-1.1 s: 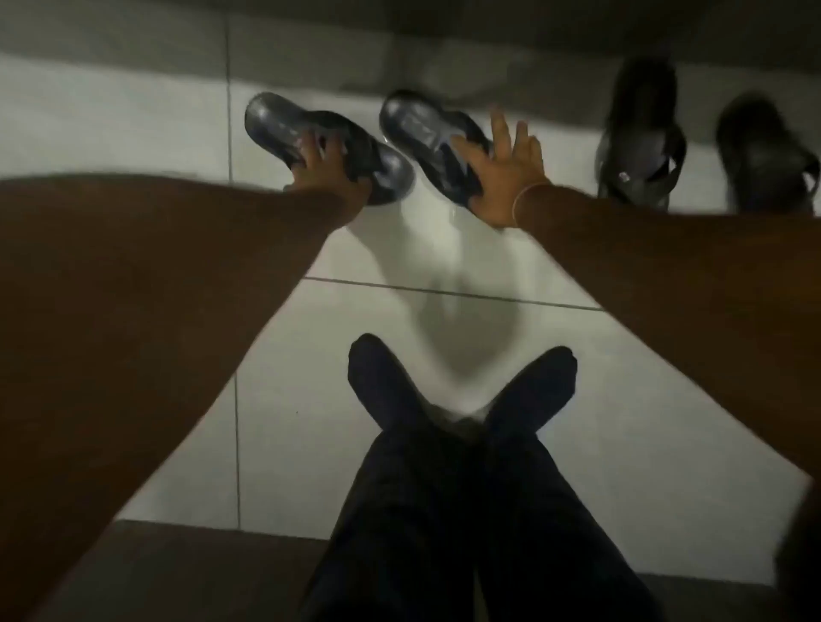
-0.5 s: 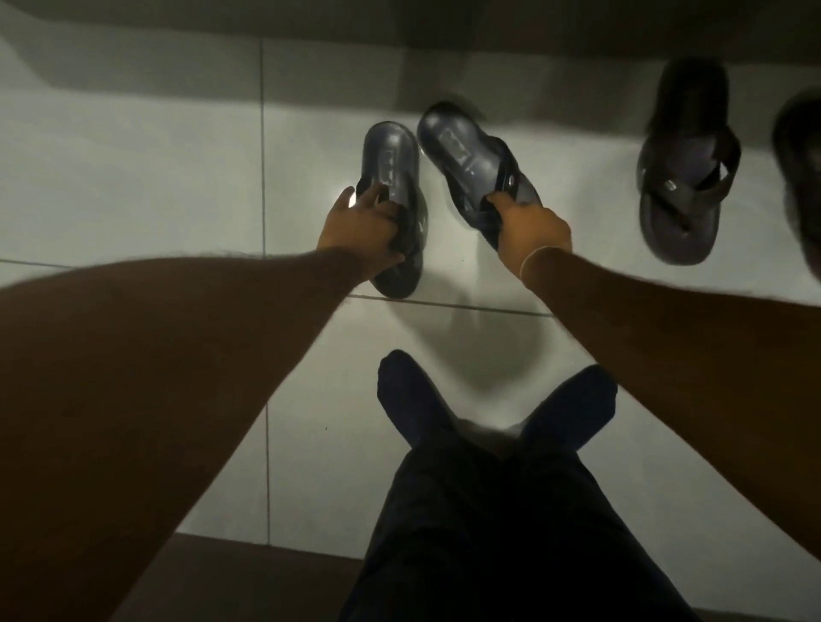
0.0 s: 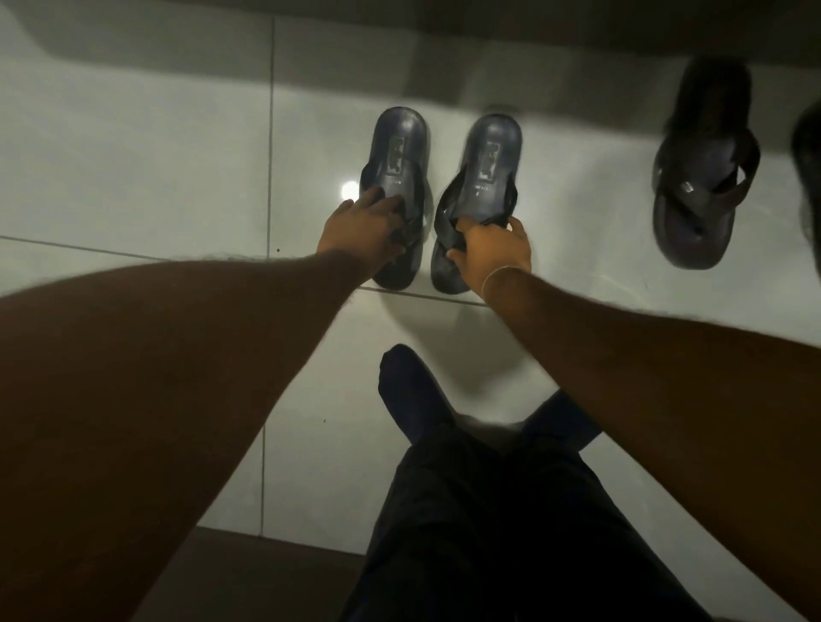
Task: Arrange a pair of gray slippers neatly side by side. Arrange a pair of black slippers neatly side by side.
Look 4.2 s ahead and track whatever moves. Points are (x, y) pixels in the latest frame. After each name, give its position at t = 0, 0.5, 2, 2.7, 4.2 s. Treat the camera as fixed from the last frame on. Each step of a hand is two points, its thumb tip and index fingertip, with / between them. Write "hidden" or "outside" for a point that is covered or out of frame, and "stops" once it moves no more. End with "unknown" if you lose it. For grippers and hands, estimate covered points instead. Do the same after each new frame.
gray flip-flop slipper: (396, 197) (383, 202) stops
gray flip-flop slipper: (477, 201) (451, 203) (449, 212) stops
black flip-flop slipper: (703, 163) (703, 163) (703, 163) (703, 163) (691, 242)
black flip-flop slipper: (812, 173) (812, 173) (812, 173) (812, 173) (764, 250)
left hand: (396, 248)/(396, 223) (387, 252)/(387, 231) (578, 332)/(534, 266) outside (727, 283)/(724, 255)
right hand: (453, 249)/(465, 234) (433, 252)/(442, 232) outside outside (802, 289)/(796, 286)

